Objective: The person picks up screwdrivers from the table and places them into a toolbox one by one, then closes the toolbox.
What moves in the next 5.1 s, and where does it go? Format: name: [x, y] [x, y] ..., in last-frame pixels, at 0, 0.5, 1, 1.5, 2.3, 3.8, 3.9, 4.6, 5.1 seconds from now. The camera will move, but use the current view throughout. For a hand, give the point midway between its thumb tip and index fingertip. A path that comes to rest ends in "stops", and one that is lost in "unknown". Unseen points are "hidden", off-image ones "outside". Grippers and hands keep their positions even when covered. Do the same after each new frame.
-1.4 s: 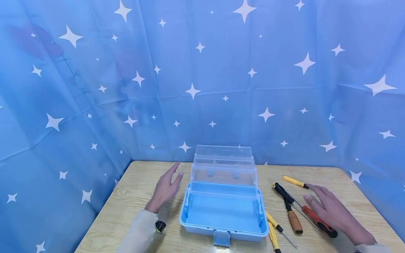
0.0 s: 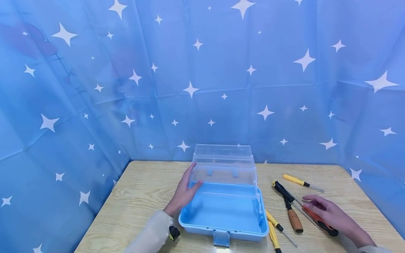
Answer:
red and black screwdriver: [313, 216] [314, 217] [315, 217] [314, 215] [316, 212] [304, 197] [303, 196] [291, 191] [280, 188]
right hand: [310, 201] [308, 204] [308, 203] [310, 202] [313, 199] [301, 185] [300, 184] [290, 179] [279, 178]

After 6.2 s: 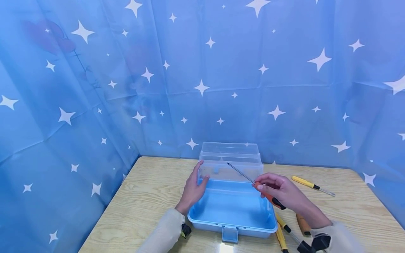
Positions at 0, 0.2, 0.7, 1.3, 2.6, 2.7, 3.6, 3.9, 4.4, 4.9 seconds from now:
red and black screwdriver: [261, 189] [257, 190] [250, 196] [244, 202] [240, 211] [240, 212] [241, 214] [241, 216] stops
right hand: [262, 184] [258, 186] [250, 192] [244, 200] [240, 210] [241, 210] [240, 215] [241, 217] stops

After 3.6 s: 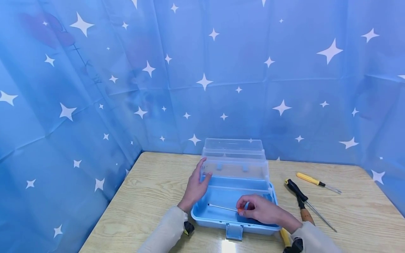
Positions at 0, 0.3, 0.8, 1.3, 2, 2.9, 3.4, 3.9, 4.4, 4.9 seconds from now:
right hand: [243, 213] [244, 214] [244, 215] [244, 216] [244, 216] [244, 212] [245, 209] [255, 205] [274, 199] [293, 189]

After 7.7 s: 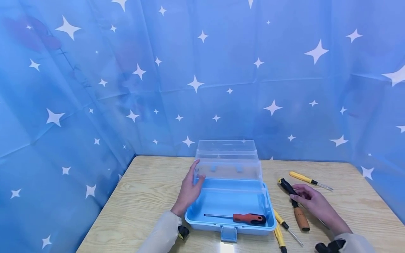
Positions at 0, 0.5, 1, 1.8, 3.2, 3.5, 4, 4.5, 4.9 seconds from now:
black screwdriver with yellow cap: [299, 197] [297, 197] [297, 197] [302, 195] [302, 190] [297, 187] [289, 185] [280, 181] [273, 180]
right hand: [296, 191] [296, 191] [296, 191] [302, 189] [303, 183] [298, 179] [291, 176] [280, 174] [272, 174]

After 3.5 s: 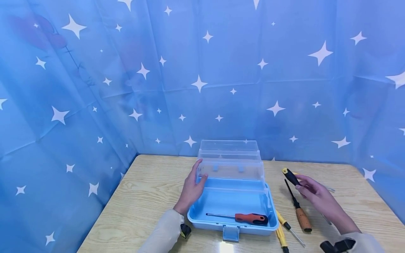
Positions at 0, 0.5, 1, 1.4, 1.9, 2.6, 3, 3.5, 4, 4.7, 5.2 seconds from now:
black screwdriver with yellow cap: [301, 187] [294, 184] [286, 180] [278, 180] [265, 183] [251, 186] [245, 190] [240, 195] [235, 202] [233, 211] [234, 211]
right hand: [301, 180] [293, 177] [283, 174] [275, 174] [261, 179] [249, 183] [242, 189] [236, 194] [231, 201] [229, 210] [228, 211]

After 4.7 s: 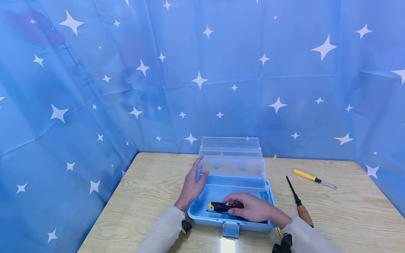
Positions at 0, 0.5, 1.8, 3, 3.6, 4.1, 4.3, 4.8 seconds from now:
black screwdriver with yellow cap: [234, 209] [235, 208] [237, 208] [237, 213] [235, 217] stops

